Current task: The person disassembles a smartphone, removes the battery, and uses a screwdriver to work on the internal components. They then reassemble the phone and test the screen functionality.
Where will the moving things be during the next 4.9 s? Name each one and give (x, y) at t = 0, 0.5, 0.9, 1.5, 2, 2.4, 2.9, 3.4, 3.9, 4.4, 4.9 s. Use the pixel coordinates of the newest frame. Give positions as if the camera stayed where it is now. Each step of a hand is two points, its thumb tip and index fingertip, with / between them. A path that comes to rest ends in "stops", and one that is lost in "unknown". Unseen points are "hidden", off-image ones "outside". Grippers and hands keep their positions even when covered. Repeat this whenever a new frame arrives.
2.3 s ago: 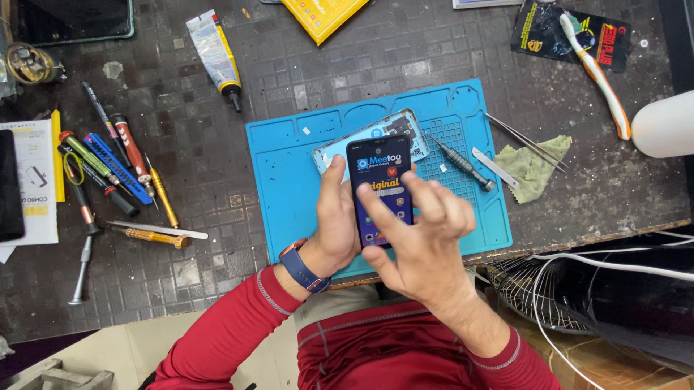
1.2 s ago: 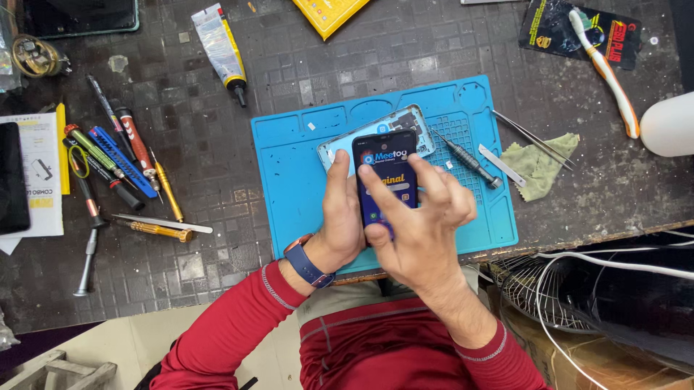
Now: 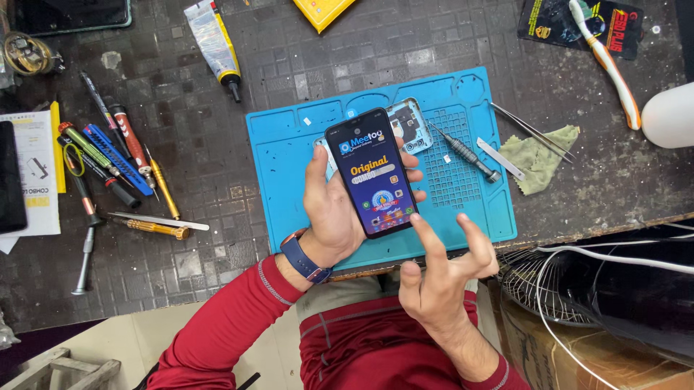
black smartphone with printed screen film: (372, 173) (374, 174) (372, 175) (379, 181) (379, 182) (381, 182) (388, 185) (400, 201) stops
left hand: (313, 144)/(398, 137) (316, 145)/(399, 138) (319, 146)/(400, 142) (329, 152)/(405, 147) (331, 158)/(396, 144) (337, 159)/(400, 144) (336, 153)/(404, 149) (355, 148)/(427, 174) (359, 150)/(429, 175) (361, 151)/(425, 174) (363, 151)/(429, 179)
right hand: (400, 262)/(408, 221) (382, 267)/(386, 221) (366, 264)/(371, 215) (370, 242)/(379, 188) (368, 221)/(376, 167) (373, 204)/(384, 147) (367, 214)/(365, 163) (410, 240)/(399, 188) (408, 245)/(394, 185) (404, 236)/(393, 178) (416, 231)/(405, 175)

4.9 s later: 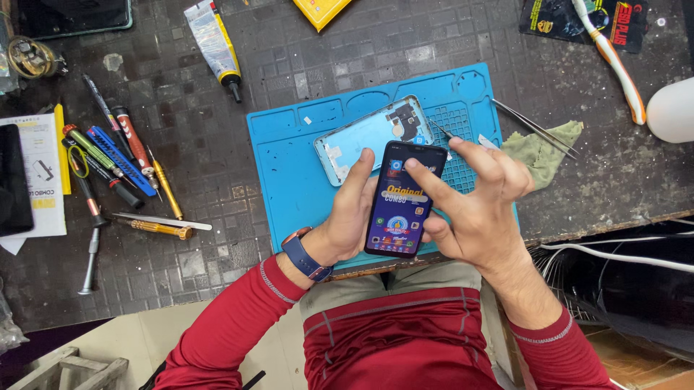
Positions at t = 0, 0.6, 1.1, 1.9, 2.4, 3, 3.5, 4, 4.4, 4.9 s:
right hand: (417, 229)/(406, 173) (432, 270)/(415, 222) (440, 242)/(422, 195) (431, 249)/(415, 203) (412, 253)/(399, 199) (423, 261)/(406, 206) (434, 247)/(415, 192) (439, 231)/(422, 173) (418, 257)/(397, 200) (409, 273)/(386, 218)

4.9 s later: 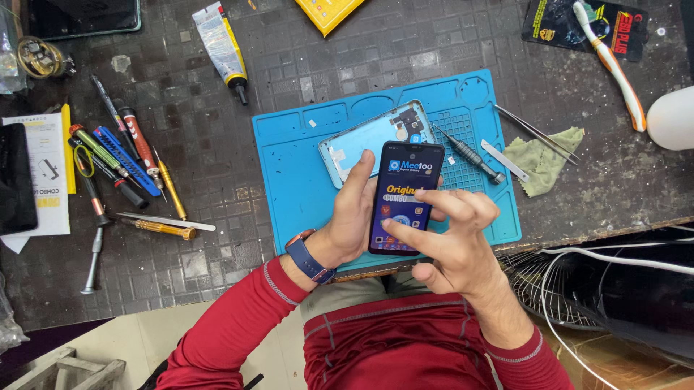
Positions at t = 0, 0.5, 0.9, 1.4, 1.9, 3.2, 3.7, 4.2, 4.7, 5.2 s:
black smartphone with printed screen film: (404, 198) (405, 198) (396, 193) (395, 201) (450, 201) (485, 209) (420, 220) (411, 218) stops
left hand: (362, 150)/(437, 178) (363, 149)/(437, 176) (371, 158)/(429, 167) (380, 182)/(424, 172) (352, 179)/(401, 149) (344, 152)/(336, 129) (329, 141)/(325, 136) (333, 139)/(327, 127) (338, 142)/(335, 132) (338, 139)/(332, 131)
right hand: (412, 273)/(389, 220) (422, 277)/(394, 211) (432, 239)/(449, 196) (409, 217)/(416, 200) (463, 215)/(468, 210) (495, 214)/(501, 186) (439, 214)/(421, 188) (422, 209)/(395, 189) (422, 210)/(394, 186) (409, 189)/(397, 167)

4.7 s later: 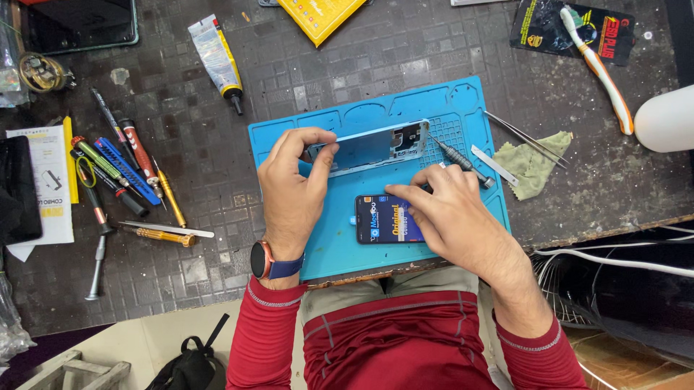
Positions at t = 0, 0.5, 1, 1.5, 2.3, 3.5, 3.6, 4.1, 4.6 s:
left hand: (333, 146)/(329, 137) (332, 143)/(326, 135) (331, 142)/(313, 127) (330, 143)/(313, 128) (331, 141)/(312, 127) (332, 143)/(318, 130) stops
right hand: (417, 212)/(389, 189) (404, 191)/(391, 170) (389, 173)/(389, 168) (390, 175)/(390, 162) (390, 172)/(390, 164) (387, 174)/(387, 166) (388, 173)/(388, 166) (398, 167)/(401, 156) (400, 173)/(395, 163)

